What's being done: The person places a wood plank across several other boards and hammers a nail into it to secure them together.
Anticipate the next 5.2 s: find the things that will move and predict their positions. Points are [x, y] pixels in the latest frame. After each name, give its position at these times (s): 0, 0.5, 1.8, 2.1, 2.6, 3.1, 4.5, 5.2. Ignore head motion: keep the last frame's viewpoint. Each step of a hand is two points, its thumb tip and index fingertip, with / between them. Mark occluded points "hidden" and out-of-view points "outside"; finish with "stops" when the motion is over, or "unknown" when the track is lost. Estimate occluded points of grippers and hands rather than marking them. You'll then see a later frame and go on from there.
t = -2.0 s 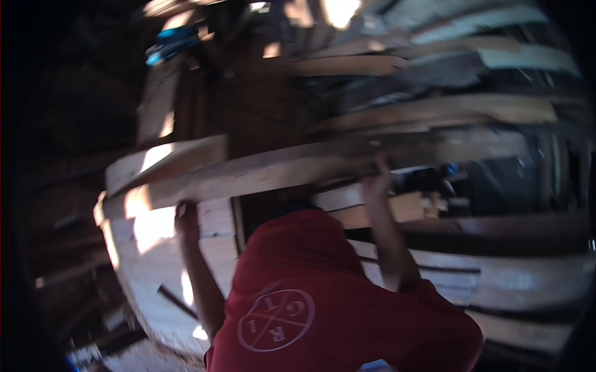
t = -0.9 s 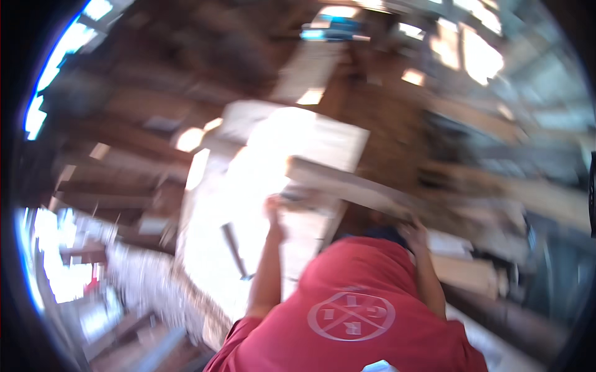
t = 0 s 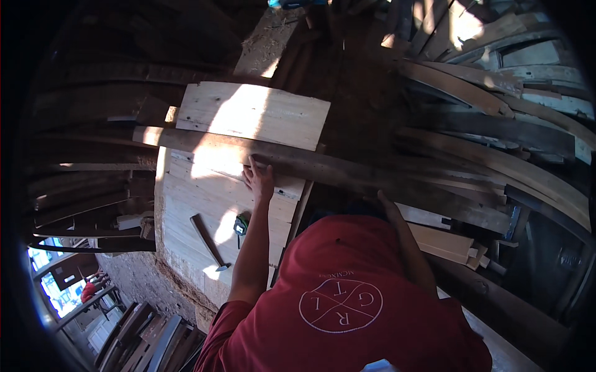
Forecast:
long weathered wood plank: [335, 171] [332, 175] [347, 177] [341, 163] [352, 152] stops
left hand: [271, 167]/[249, 156] [246, 156]/[231, 146] [272, 166]/[259, 150] [262, 152]/[251, 141] [285, 123]/[274, 114] [396, 149]/[392, 133] [560, 256]/[560, 246] [560, 250]/[561, 242]
right hand: [379, 190]/[368, 194] [383, 188]/[372, 189] [407, 206]/[396, 206] [423, 219]/[420, 220] [534, 316]/[528, 339] [533, 301]/[533, 327] [531, 303]/[532, 328] unknown

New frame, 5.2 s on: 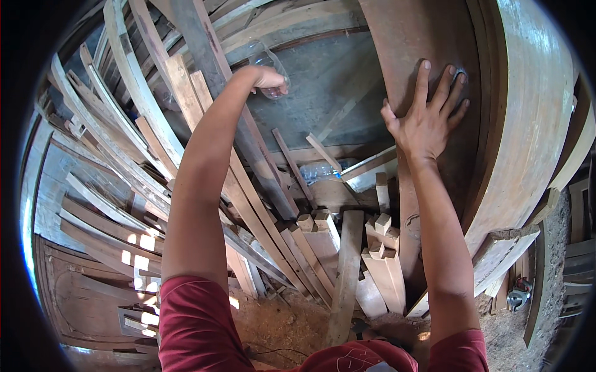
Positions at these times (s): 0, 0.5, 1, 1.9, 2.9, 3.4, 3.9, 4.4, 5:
cut clear plastic bottle of nails: [270, 74] [273, 72] [281, 68] [285, 63] [273, 68] [267, 76] [255, 74] [250, 75] [146, 241]
left hand: [287, 94]/[281, 92] [284, 93]/[282, 92] [284, 91]/[293, 91] [301, 82]/[302, 74] [281, 89]/[282, 88] [278, 83]/[269, 84] [271, 80]/[264, 72] [263, 53]/[251, 66] [196, 262]/[172, 283]

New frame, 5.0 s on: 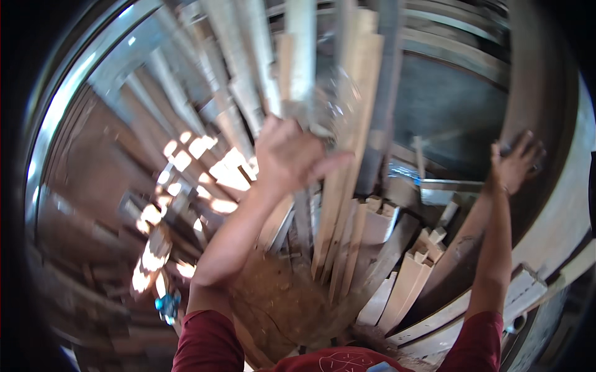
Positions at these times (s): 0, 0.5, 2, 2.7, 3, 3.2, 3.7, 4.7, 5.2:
cut clear plastic bottle of nails: [326, 107] [193, 360] outside outside outside outside outside outside outside
left hand: [346, 156]/[307, 160] outside outside unknown
right hand: [498, 140]/[530, 129] [270, 316]/[261, 287] outside outside outside outside outside outside outside

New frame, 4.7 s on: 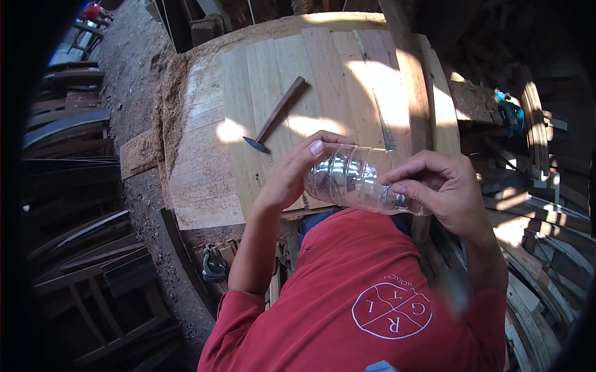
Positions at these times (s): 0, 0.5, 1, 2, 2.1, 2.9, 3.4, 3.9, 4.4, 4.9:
cut clear plastic bottle of nails: [359, 178] [337, 178] [319, 187] [341, 191] [340, 192] [335, 191] [333, 187] [311, 182] [428, 182] [466, 305]
small metal nail: [386, 189] [407, 135] [382, 145] [359, 142] [359, 142] [359, 142] [359, 142] [359, 142] hidden hidden
small metal nail: hidden hidden hidden hidden hidden hidden [367, 199] [374, 149] hidden hidden
left hand: [320, 141]/[347, 144] [281, 152]/[314, 148] [264, 166]/[291, 159] [280, 144]/[321, 135] [279, 145]/[320, 135] [293, 151]/[318, 138] [296, 151]/[317, 147] [260, 159]/[281, 154] [401, 167]/[407, 151] [444, 306]/[474, 296]
right hand: [399, 187]/[390, 174] [423, 126]/[417, 123] [381, 135]/[380, 133] [431, 242]/[432, 208] [423, 247]/[423, 215] [385, 211]/[374, 200] [382, 196]/[386, 193] [377, 144]/[376, 145] [461, 198]/[456, 194] [475, 313]/[473, 313]

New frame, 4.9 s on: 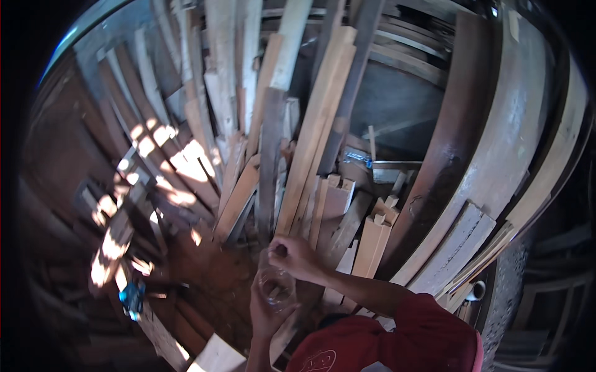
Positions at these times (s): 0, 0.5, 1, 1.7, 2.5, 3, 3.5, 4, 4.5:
cut clear plastic bottle of nails: [276, 279] [357, 111] [379, 84] [381, 78] [383, 76] [390, 78] [391, 80] [390, 80] [386, 80]
left hand: [301, 305]/[259, 272] [359, 140]/[356, 109] [383, 97]/[382, 68] [387, 88]/[382, 60] [387, 85]/[382, 55] [397, 80]/[378, 54] [382, 62]/[371, 56] [381, 62]/[377, 58] [381, 61]/[379, 56]
right hand: [268, 255]/[271, 250] [488, 135]/[513, 134] [484, 133]/[512, 132] [483, 132]/[512, 131] unknown

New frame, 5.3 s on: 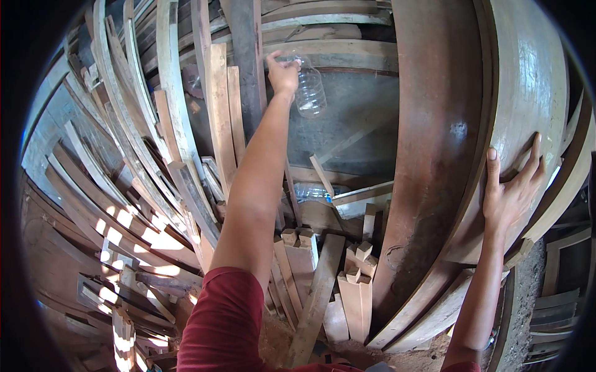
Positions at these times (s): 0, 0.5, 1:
cut clear plastic bottle of nails: [308, 89] [291, 93] hidden
left hand: [299, 62]/[282, 54] [305, 248]/[298, 238] outside

